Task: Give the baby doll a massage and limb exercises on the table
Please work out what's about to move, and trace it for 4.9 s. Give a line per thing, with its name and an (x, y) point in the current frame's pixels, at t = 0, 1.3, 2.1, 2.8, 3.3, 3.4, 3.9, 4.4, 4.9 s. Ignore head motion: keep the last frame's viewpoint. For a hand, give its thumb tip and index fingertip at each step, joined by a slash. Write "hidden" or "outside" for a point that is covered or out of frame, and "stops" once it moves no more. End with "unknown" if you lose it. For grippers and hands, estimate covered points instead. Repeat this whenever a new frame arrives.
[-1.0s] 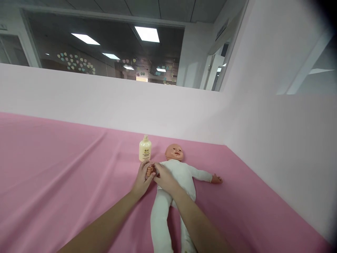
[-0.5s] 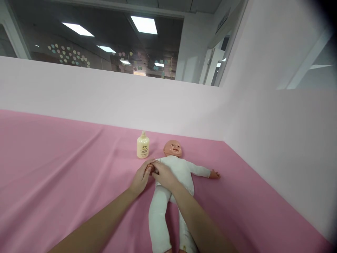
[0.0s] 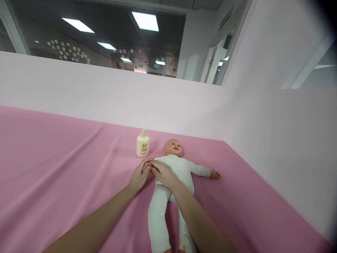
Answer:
left hand: (150, 165)/(153, 161) (146, 162)/(149, 162) (132, 166)/(137, 162) (161, 207)/(179, 223) (160, 205)/(180, 216) (161, 204)/(180, 219) (169, 224)/(183, 227) (166, 214)/(178, 227) (167, 219)/(185, 232)
right hand: (152, 169)/(146, 168) (151, 172)/(146, 163) (173, 223)/(152, 206) (168, 246)/(156, 209) outside outside outside outside outside

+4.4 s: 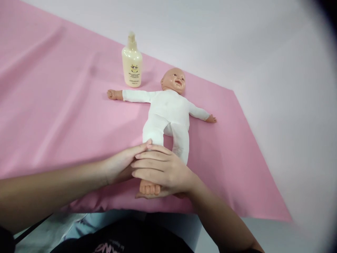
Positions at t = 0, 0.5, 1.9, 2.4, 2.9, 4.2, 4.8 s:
left hand: (155, 142)/(166, 153) (156, 146)/(172, 157) (156, 149)/(171, 156) (155, 148)/(171, 157) (155, 147)/(169, 153) (156, 189)/(171, 165) (154, 188)/(172, 161)
right hand: (136, 199)/(139, 181) (138, 209)/(144, 185) (139, 212)/(140, 184) (141, 218)/(141, 186) (150, 212)/(144, 180) (178, 136)/(183, 117) (199, 133)/(187, 122)

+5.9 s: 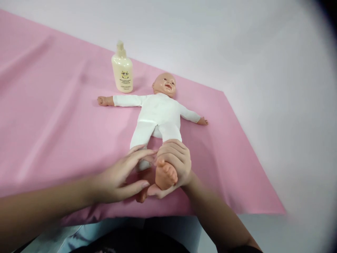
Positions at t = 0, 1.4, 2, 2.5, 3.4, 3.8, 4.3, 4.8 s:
left hand: (146, 181)/(155, 153) (148, 183)/(158, 154) (147, 179)/(156, 152) (147, 183)/(157, 153) (142, 175)/(157, 154) (142, 182)/(161, 161) (142, 173)/(160, 157) (147, 166)/(159, 158)
right hand: (144, 181)/(155, 166) (144, 185)/(142, 180) (145, 189)/(136, 177) (144, 196)/(135, 178) (143, 188)/(138, 182) (142, 190)/(134, 187) (148, 184)/(140, 181) (139, 181)/(136, 172)

